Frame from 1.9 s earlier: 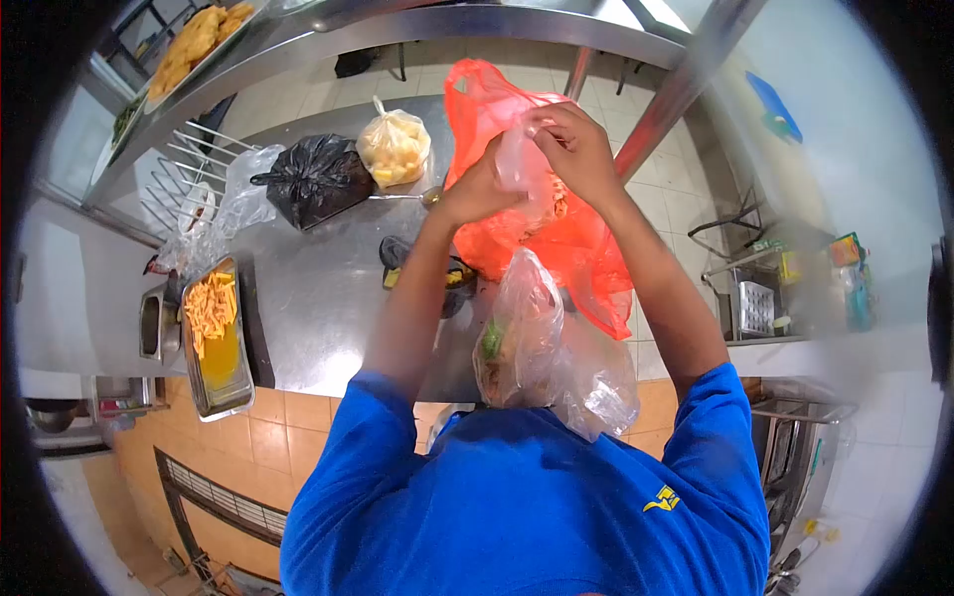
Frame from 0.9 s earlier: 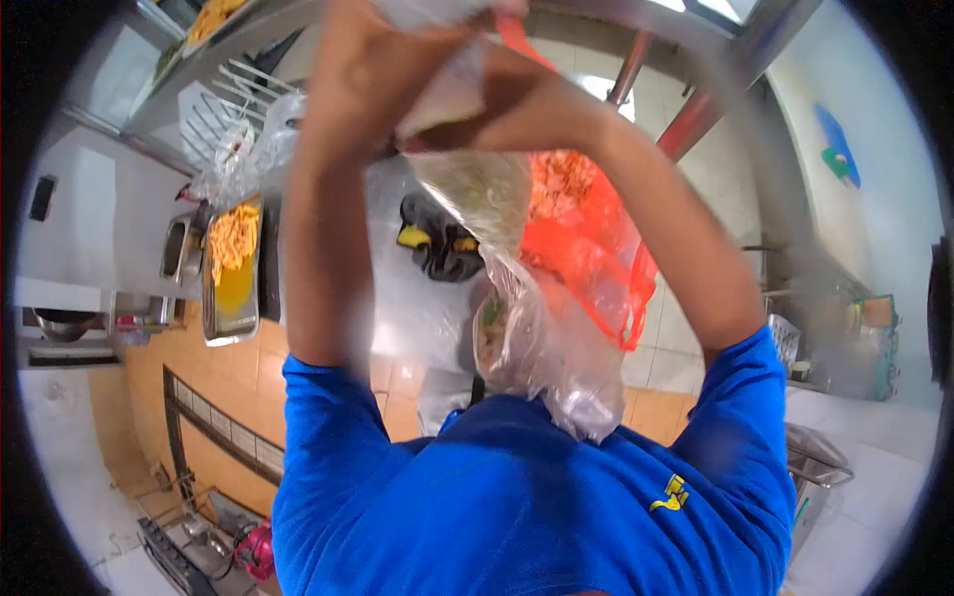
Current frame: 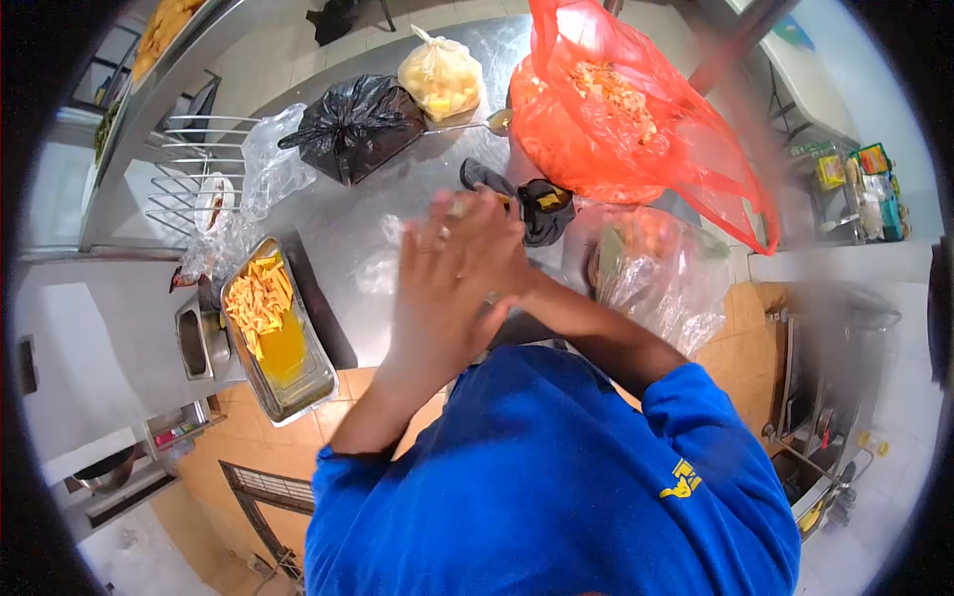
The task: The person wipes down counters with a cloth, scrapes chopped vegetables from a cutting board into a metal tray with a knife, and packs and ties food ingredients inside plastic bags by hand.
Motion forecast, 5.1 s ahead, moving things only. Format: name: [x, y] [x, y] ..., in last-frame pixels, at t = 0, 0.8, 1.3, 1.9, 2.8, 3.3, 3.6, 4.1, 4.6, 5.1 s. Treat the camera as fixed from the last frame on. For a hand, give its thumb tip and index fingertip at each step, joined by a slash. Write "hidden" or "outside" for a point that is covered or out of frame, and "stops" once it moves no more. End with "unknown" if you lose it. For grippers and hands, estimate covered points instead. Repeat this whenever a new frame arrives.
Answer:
clear bag of bean sprouts: [391, 262] [457, 269] [482, 297] [443, 275] [454, 264] [431, 262] [432, 283] [425, 291] [434, 284] [443, 291]
left hand: [499, 306]/[510, 227] [423, 273]/[424, 244] [468, 255]/[477, 239] [439, 288]/[420, 275] [436, 297]/[428, 282] [408, 268]/[404, 258] [415, 266]/[413, 250] [415, 277]/[421, 262] [426, 273]/[416, 258] [423, 271]/[415, 253]
right hand: [458, 249]/[450, 223] [463, 262]/[443, 245] [487, 276]/[455, 251] [435, 242]/[431, 285] [440, 309]/[429, 247] [430, 283]/[422, 267] [435, 269]/[422, 236] [429, 272]/[428, 236] [437, 258]/[441, 223] [444, 269]/[434, 230]

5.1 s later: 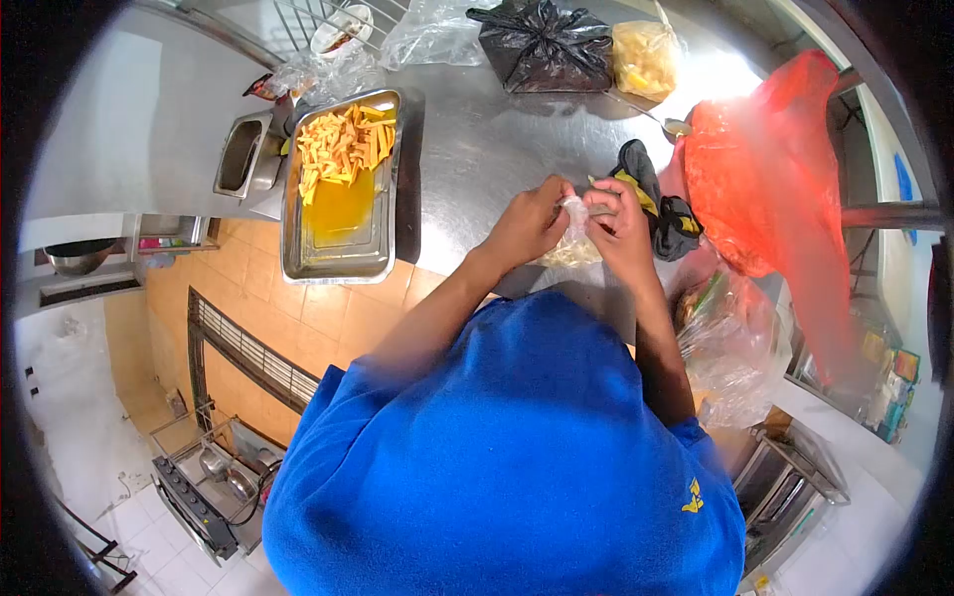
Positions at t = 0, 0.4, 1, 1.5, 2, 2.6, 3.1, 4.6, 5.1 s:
clear bag of bean sprouts: [572, 243] [562, 252] [583, 266] [587, 267] [589, 270] [586, 274] [591, 287] stops
left hand: [564, 213]/[568, 192] [570, 229]/[575, 208] [569, 229]/[575, 214] [558, 230]/[576, 218] [574, 233]/[571, 227] [569, 242]/[577, 225] [571, 251]/[580, 235] [572, 253]/[578, 239] [574, 245]/[576, 237]
right hand: [584, 223]/[599, 184] [572, 224]/[596, 194] [599, 239]/[597, 195] [611, 245]/[595, 181] [596, 247]/[604, 173] [596, 244]/[608, 193] [594, 268]/[619, 203] [598, 272]/[607, 233] [593, 260]/[605, 227]

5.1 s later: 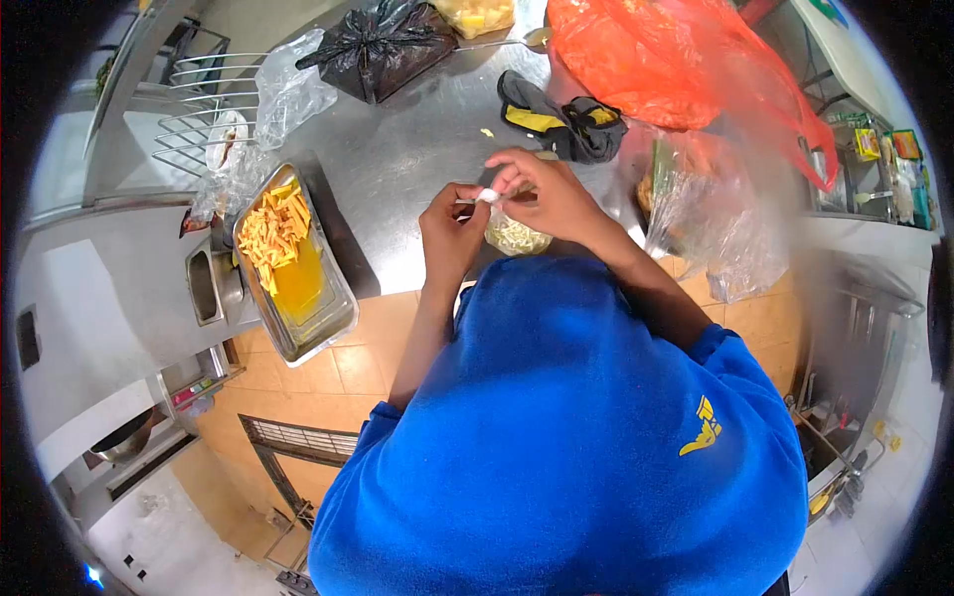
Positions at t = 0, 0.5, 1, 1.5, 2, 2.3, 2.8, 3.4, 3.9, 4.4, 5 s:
left hand: [485, 200]/[483, 191] [497, 211]/[498, 193] [496, 202]/[497, 186] [500, 205]/[502, 189] [493, 207]/[494, 189] [500, 203]/[500, 185] [504, 202]/[507, 189] [495, 175]/[490, 173] [494, 198]/[493, 176] [494, 201]/[491, 177] [506, 207]/[510, 186]
right hand: [505, 203]/[495, 167] [505, 204]/[521, 172] [521, 200]/[511, 150] [528, 201]/[514, 147] [521, 201]/[494, 150] [517, 198]/[506, 144] [527, 212]/[528, 162] [525, 190]/[516, 172] [506, 191]/[500, 176] [511, 196]/[500, 177] [517, 201]/[519, 183]

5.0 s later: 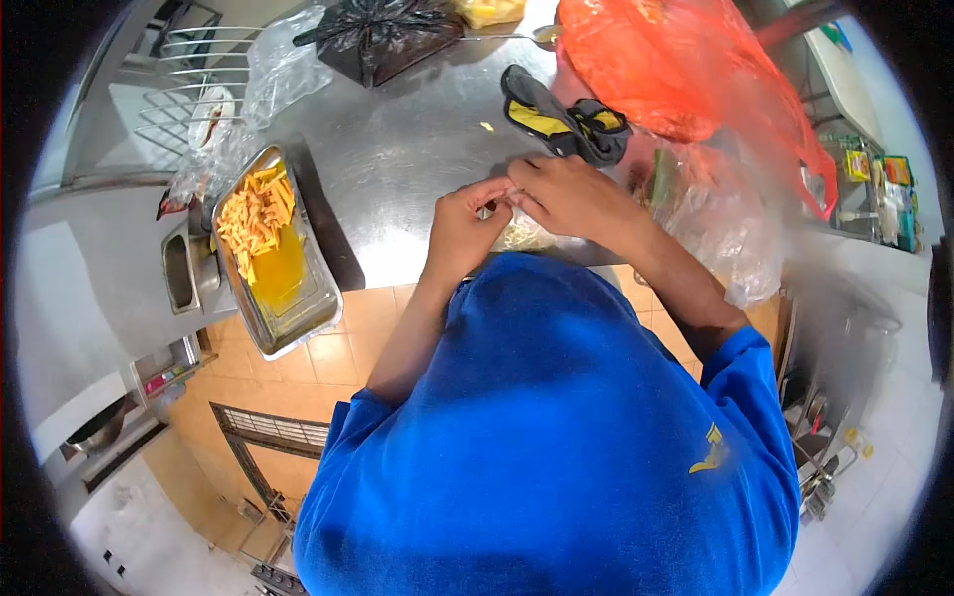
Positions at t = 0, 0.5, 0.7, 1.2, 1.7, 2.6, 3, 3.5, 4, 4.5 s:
clear bag of bean sprouts: [523, 229] [538, 234] [539, 233] [541, 232] [548, 233] [550, 216] [545, 215] [512, 206] [508, 206] [571, 217]
left hand: [508, 206]/[513, 185] [514, 216]/[524, 192] [519, 220]/[529, 197] [529, 220]/[535, 192] [538, 237]/[544, 209] [548, 225]/[549, 196] [552, 218]/[539, 192] [540, 222]/[527, 184] [535, 231]/[518, 195] [569, 201]/[564, 169]
right hand: [522, 202]/[524, 183] [528, 205]/[545, 217] [536, 207]/[551, 231] [539, 193]/[554, 201] [540, 205]/[554, 244] [566, 185]/[552, 230] [554, 179]/[559, 213] [512, 176]/[515, 199] [525, 168]/[535, 197] [603, 158]/[591, 148]

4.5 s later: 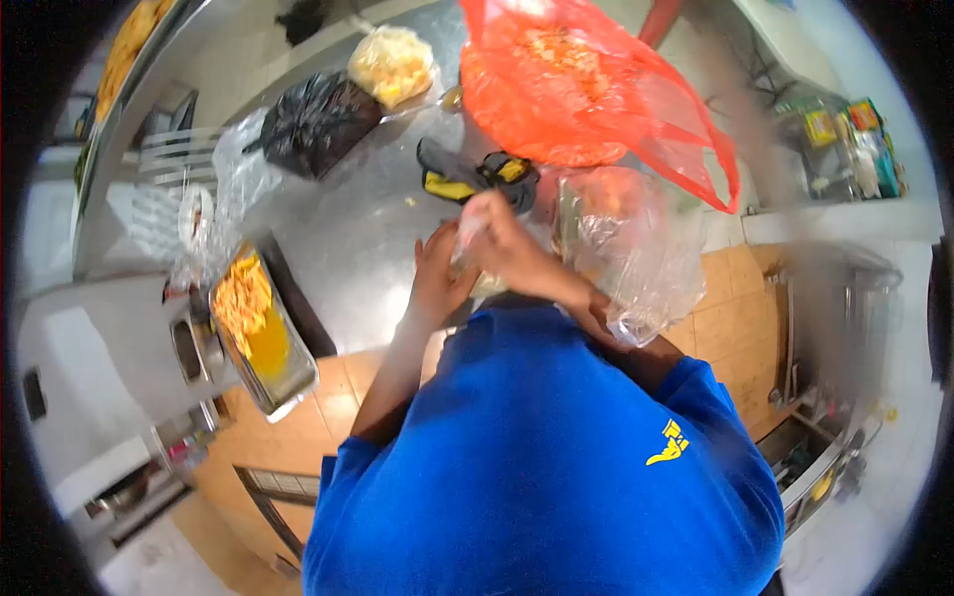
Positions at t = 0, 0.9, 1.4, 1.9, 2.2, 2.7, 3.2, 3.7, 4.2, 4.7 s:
clear bag of bean sprouts: [480, 274] [482, 281] [572, 27] [546, 68] stops
red plastic bag of shredded food: [563, 82] [563, 82] [563, 82] [565, 83] [549, 85] [549, 93] [547, 108] [544, 114] [541, 104] [540, 102]
left hand: [475, 261]/[466, 233] [496, 251]/[482, 211] outside outside outside [504, 9]/outside [534, 52]/[543, 17] [537, 32]/outside [512, 18]/outside outside
right hand: [468, 227]/[464, 217] [473, 213]/[475, 239] [778, 259]/[784, 195] [704, 109]/[698, 90] [680, 28]/[669, 34] outside outside [551, 9]/outside [529, 16]/[516, 23] [554, 22]/[548, 8]

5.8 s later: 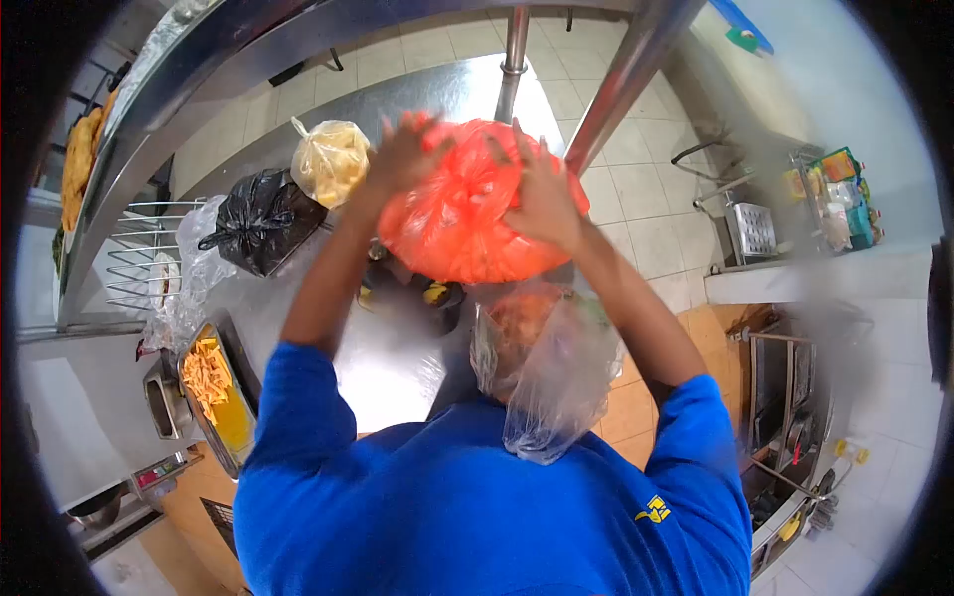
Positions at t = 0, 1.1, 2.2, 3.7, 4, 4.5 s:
clear bag of mixed vegetables: [543, 358] [543, 358] [531, 353] [483, 413] [477, 401] [464, 386]
left hand: [443, 145]/[440, 116] [373, 112]/[386, 117] [386, 195]/[352, 167] [395, 520]/[367, 482] [368, 452]/[375, 405] [273, 263]/[256, 248]
right hand: [490, 198]/[485, 150] [509, 186]/[510, 151] [557, 417]/[530, 383] [734, 436]/[663, 388] [600, 430]/[586, 381] [551, 407]/[544, 383]

